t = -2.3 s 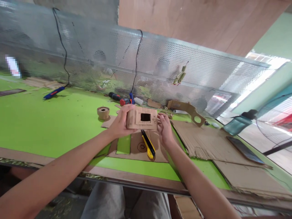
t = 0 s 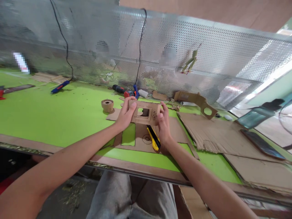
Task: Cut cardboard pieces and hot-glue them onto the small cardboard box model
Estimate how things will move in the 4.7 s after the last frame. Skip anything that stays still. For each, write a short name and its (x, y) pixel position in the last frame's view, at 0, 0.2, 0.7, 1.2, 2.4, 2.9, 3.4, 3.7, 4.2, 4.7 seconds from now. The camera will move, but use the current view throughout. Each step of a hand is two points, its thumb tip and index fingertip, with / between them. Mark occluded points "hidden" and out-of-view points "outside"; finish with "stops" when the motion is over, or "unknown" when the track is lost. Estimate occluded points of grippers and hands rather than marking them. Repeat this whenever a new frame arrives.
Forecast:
left hand: (135, 103)/(135, 100) (135, 103)/(135, 101) (137, 104)/(136, 100) (139, 107)/(137, 100) (141, 109)/(135, 99) (144, 113)/(139, 101) (148, 116)/(142, 105) stops

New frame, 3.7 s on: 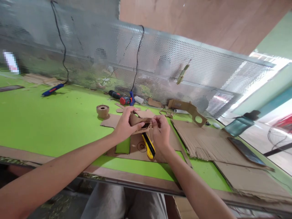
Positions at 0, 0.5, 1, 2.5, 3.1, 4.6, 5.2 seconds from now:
small cardboard box model: (141, 122) (140, 123) (141, 123) (135, 117) (136, 114) (144, 119) (142, 121)
left hand: (143, 123)/(138, 111) (143, 122)/(138, 110) (142, 121)/(138, 110) (136, 116)/(131, 104) (128, 106)/(124, 104) (139, 117)/(135, 104) (134, 110)/(134, 109)
right hand: (153, 119)/(151, 122) (149, 122)/(146, 121) (153, 120)/(151, 122) (153, 124)/(153, 127) (151, 119)/(150, 118) (148, 121)/(155, 110) (152, 119)/(155, 109)

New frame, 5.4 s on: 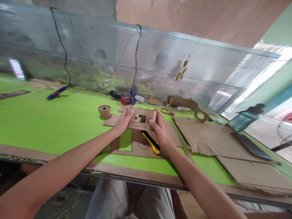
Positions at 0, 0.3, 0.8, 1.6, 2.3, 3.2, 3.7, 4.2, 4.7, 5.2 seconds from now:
small cardboard box model: (142, 119) (145, 116) (165, 113) (158, 117) hidden (103, 89) (126, 97) (128, 99) (142, 112) (145, 113)
yellow and black utility knife: (151, 142) (151, 142) (151, 142) (151, 142) (151, 142) (149, 135) (153, 139) stops
small cardboard square: hidden hidden (140, 107) (140, 107) (140, 107) (140, 107) (142, 105) (145, 102) (159, 103) (163, 103)
left hand: (134, 110)/(134, 108) (139, 120)/(136, 104) (132, 109)/(131, 102) (114, 109)/(107, 106) (129, 112)/(128, 104) (102, 94)/(91, 94) (127, 109)/(116, 99) (127, 110)/(118, 100) (137, 118)/(132, 106) (138, 119)/(133, 109)
right hand: (150, 119)/(155, 107) (154, 118)/(157, 106) (182, 108)/(182, 109) (170, 110)/(174, 110) unknown

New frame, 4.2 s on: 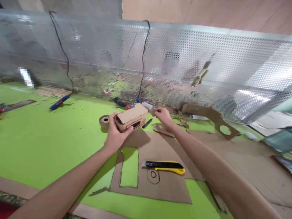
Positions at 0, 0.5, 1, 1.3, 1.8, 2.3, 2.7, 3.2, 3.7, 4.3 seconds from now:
small cardboard box model: (131, 118) (149, 136) (154, 134) (154, 134) (153, 135) (154, 136) (161, 140) stops
small cardboard square: (153, 113) (171, 119) (177, 119) (163, 130) (161, 130) (160, 131) (161, 131) (163, 127) (162, 131) (161, 129)
left hand: (131, 127)/(120, 115) (144, 139)/(137, 122) (145, 138)/(139, 123) (146, 141)/(142, 125) (146, 141)/(142, 125) (146, 140)/(141, 122) (161, 138)/(161, 134) (160, 130)/(160, 125) (167, 130)/(165, 127) (159, 128)/(163, 128)
right hand: (150, 112)/(152, 111) (172, 121)/(172, 119) (178, 119)/(176, 117) (165, 128)/(165, 128) (163, 128)/(161, 129) (161, 130)/(160, 131) (163, 131)/(160, 130) (167, 124)/(167, 130) (167, 124)/(167, 133) (162, 133)/(164, 132)

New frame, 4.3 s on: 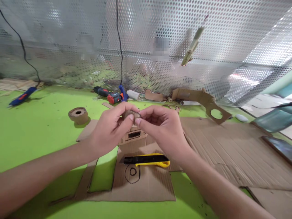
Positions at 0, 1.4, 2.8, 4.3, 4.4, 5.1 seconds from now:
yellow and black utility knife: (147, 160) (147, 160) (147, 160) (174, 152) (174, 150) (184, 141)
small cardboard square: (133, 116) (134, 120) (150, 177) hidden hidden hidden
left hand: (132, 116)/(139, 114) (134, 118)/(142, 112) (151, 181)/(152, 181) (140, 166)/(141, 164) (139, 163)/(143, 163) (137, 162)/(143, 163)
right hand: (132, 121)/(135, 119) (138, 114)/(141, 121) (166, 114)/(159, 114) (172, 138)/(168, 132) (176, 141)/(168, 128) (178, 138)/(171, 143)

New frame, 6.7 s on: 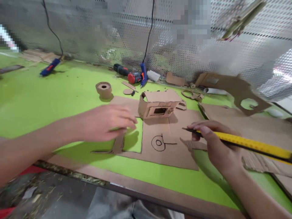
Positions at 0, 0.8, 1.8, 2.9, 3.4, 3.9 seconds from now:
yellow and black utility knife: (240, 144) (177, 184) (136, 186) (144, 181) (149, 206) (212, 193)
left hand: (129, 129)/(139, 130) (120, 151)/(125, 142) (120, 151)/(124, 142) (121, 148)/(123, 141) (112, 134)/(106, 132) (148, 143)/(147, 130)
right hand: (198, 126)/(193, 129) (140, 145)/(140, 157) (121, 148)/(126, 162) (125, 153)/(130, 166) (121, 150)/(125, 155) (155, 151)/(159, 145)

